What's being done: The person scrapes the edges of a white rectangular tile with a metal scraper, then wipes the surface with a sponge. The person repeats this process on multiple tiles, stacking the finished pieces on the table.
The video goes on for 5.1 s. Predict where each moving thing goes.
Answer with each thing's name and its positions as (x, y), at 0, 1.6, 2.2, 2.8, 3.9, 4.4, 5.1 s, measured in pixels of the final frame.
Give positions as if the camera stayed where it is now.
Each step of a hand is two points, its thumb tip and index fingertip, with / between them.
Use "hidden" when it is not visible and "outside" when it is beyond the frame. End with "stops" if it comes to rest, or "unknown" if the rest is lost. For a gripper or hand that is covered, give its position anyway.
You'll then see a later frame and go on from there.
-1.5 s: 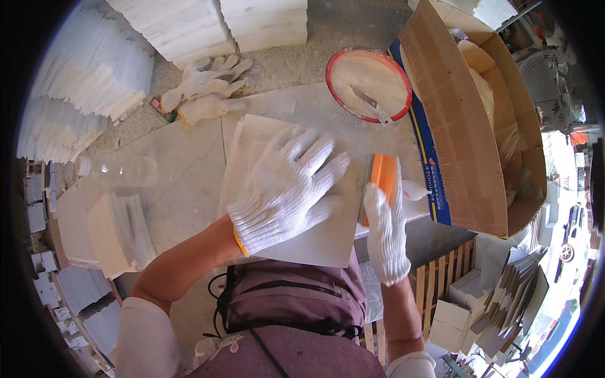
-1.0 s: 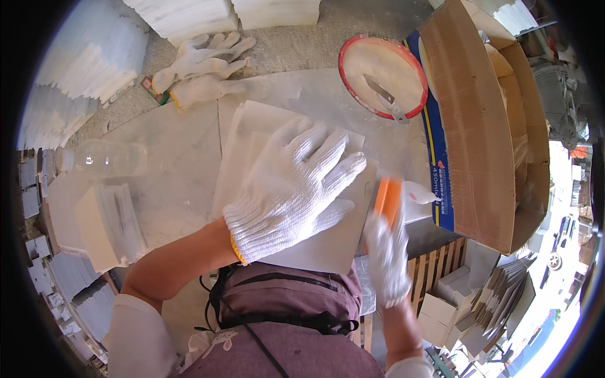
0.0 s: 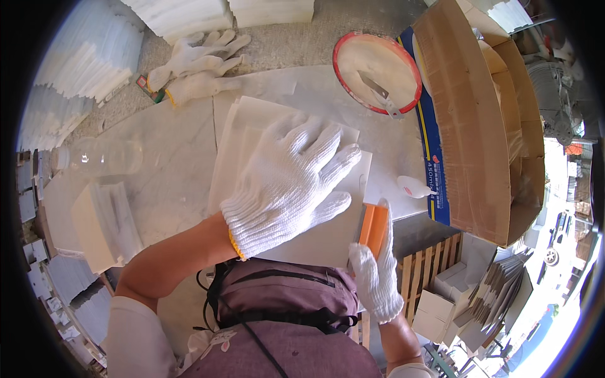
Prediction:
orange sanding hand pad: (372, 229) hidden (364, 203) stops
white marble tile: (310, 210) (300, 187) (302, 186) (305, 191) stops
clear plastic bottle with white cap: (102, 156) (102, 156) (102, 156) (102, 156) (96, 162) (100, 178) (81, 178)
spare white knit glove: (199, 89) (199, 89) (199, 89) (207, 82) (173, 231) (186, 221) (188, 205)
left hand: (337, 195)/(354, 150) (263, 247)/(266, 219) (268, 253)/(267, 226) (143, 207)/(117, 194) (122, 161)/(72, 145) (115, 185)/(74, 151) (82, 183)/(69, 139)
right hand: (355, 232)/(377, 196) (299, 262)/(300, 220) (322, 295)/(321, 264) (229, 67)/(243, 51) (143, 167)/(141, 130) (165, 182)/(178, 161) (180, 180)/(186, 151)

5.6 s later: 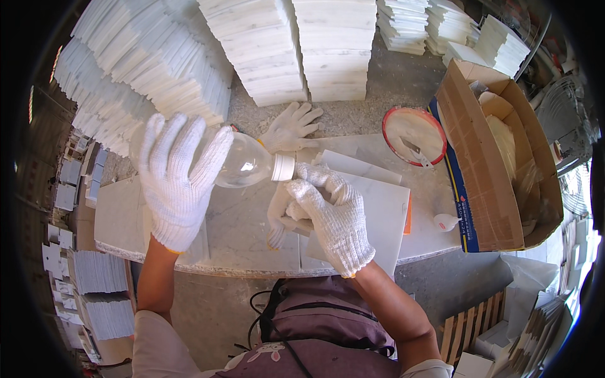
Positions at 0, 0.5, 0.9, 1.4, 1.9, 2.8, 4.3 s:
clear plastic bottle with white cap: (216, 157) (217, 151) (229, 163) (203, 162) (207, 165) stops
spare white knit glove: (285, 210) (286, 205) (286, 211) (429, 304) (405, 260) (405, 221) (396, 225)
left hand: (205, 159)/(225, 133) (208, 153)/(233, 129) (222, 175)/(218, 133) (222, 161)/(190, 152) (317, 257)/(312, 227) (339, 262)/(355, 239) (339, 256)/(356, 239)
right hand: (295, 183)/(294, 173) (296, 182)/(293, 170) (309, 190)/(305, 178) (476, 312)/(483, 292) (430, 249)/(438, 237) (402, 235)/(399, 216) (402, 224)/(401, 213)

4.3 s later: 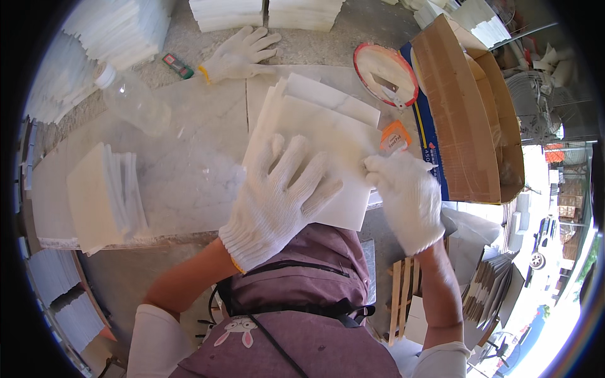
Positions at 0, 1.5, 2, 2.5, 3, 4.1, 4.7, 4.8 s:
white marble tile: (323, 163) (323, 165) (325, 169) (312, 166) (316, 163) (81, 208) (91, 199) (91, 199)
spare white knit glove: (388, 168) (367, 231) (365, 259) (389, 252) (303, 22) (297, 60) stops
left hand: (307, 205)/(330, 184) (320, 219)/(330, 157) (343, 223)/(356, 164) (299, 237)/(308, 229) (309, 200)/(319, 197) (81, 240)/(87, 221) (178, 242)/(184, 229) (245, 221)/(242, 190)
right hand: (381, 168)/(378, 155) (392, 248)/(391, 238) (413, 261)/(402, 251) (448, 238)/(443, 241) outside (366, 184)/(369, 149) (317, 267)/(320, 256) (318, 274)/(321, 266)

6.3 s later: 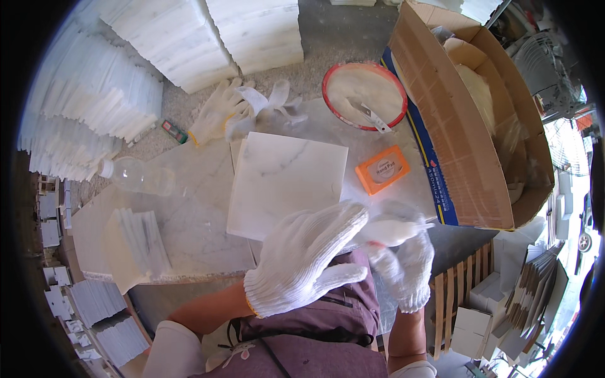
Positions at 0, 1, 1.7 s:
small white glue bottle: (392, 232) (198, 198) (226, 197)
left hand: (357, 267)/(361, 217) (220, 221)/(220, 172) (239, 219)/(232, 194)
right hand: (366, 243)/(382, 222) (371, 120)/(370, 102) (383, 112)/(379, 106)

